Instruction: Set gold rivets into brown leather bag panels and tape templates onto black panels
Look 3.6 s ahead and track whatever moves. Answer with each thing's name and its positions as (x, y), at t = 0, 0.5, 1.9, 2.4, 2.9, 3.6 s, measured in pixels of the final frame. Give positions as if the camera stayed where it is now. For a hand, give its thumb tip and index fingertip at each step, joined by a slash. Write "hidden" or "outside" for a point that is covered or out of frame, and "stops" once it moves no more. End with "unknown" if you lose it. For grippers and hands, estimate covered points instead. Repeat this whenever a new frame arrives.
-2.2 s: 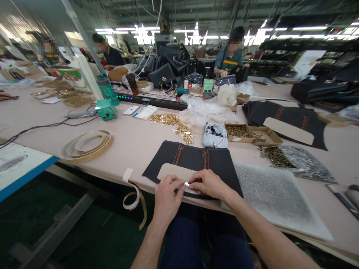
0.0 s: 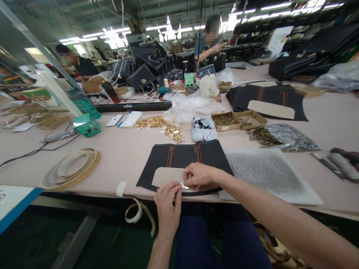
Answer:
short gray metal pressing tool: (343, 165) (343, 165) (343, 165) (340, 158) (308, 146) (186, 181)
right hand: (189, 185)/(189, 186) (189, 186)/(189, 186) (235, 178)/(229, 167) outside/(357, 152) (308, 136)/(289, 132) (178, 165)/(183, 176)

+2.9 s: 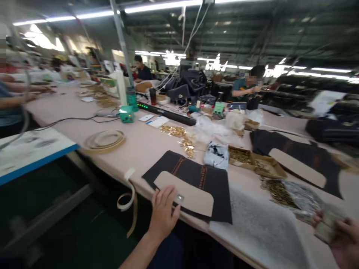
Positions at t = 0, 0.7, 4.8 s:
short gray metal pressing tool: (328, 223) (184, 195) (358, 253)
right hand: (324, 208)/(305, 196) (185, 175)/(184, 187) outside

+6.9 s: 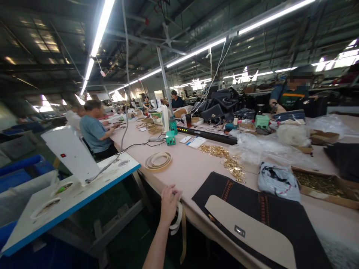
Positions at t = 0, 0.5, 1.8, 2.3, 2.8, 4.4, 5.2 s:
small tape roll with trailing strip: (176, 219) (155, 266) (173, 256) (178, 252) hidden (175, 220) (173, 214)
small piece of white tape: hidden hidden hidden hidden (222, 255) outside (239, 230)
left hand: (179, 192)/(178, 194) (186, 207)/(185, 208) (182, 208)/(182, 207) (214, 242)/(222, 222) (222, 253)/(232, 258) (177, 189)/(174, 185) (225, 245)/(231, 228)

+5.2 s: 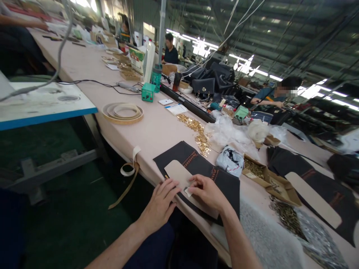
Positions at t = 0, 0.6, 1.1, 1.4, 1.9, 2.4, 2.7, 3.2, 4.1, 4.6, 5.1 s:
black and brown leather panel with gold ornament: (199, 179) (199, 179) (199, 179) (199, 179) (199, 184) (198, 182) (189, 172) (190, 198) (185, 209) stops
left hand: (171, 201)/(181, 190) (170, 202)/(181, 190) (169, 202)/(181, 190) (169, 201)/(181, 190) (165, 195)/(173, 180) (152, 175)/(152, 157) (150, 157)/(140, 131) (144, 170)/(147, 157) (167, 178)/(168, 168) (188, 180)/(195, 175) (189, 180)/(195, 176)
right hand: (190, 190)/(188, 183) (189, 190)/(187, 185) (184, 184)/(188, 180) (187, 191)/(188, 181) (189, 211)/(197, 188) (206, 204)/(198, 193) (220, 189)/(215, 194) (223, 185)/(218, 191) (207, 181)/(203, 179) (203, 180)/(200, 180) (203, 179)/(201, 180)

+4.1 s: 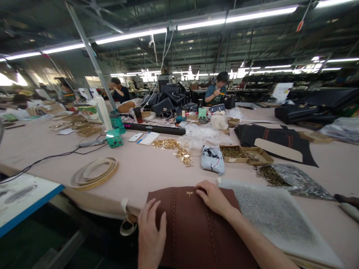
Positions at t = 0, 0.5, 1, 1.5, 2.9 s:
left hand: (163, 212)/(160, 201) (183, 200)/(187, 191) (184, 200)/(188, 192) (183, 199)/(188, 193) (180, 199)/(180, 186)
right hand: (198, 191)/(195, 191) (195, 191)/(194, 192) (195, 190)/(195, 193) (196, 190)/(195, 192) (189, 204)/(192, 186)

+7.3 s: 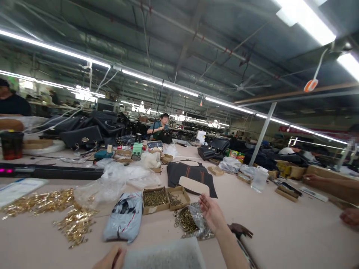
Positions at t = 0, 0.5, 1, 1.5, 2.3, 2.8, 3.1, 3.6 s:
black leather panel with beige template: (192, 179) (192, 179) (194, 179) (190, 181) outside outside outside outside
right hand: (204, 194)/(202, 196) (197, 181)/(194, 185) (197, 182)/(197, 183) (193, 181)/(194, 179) outside outside outside outside

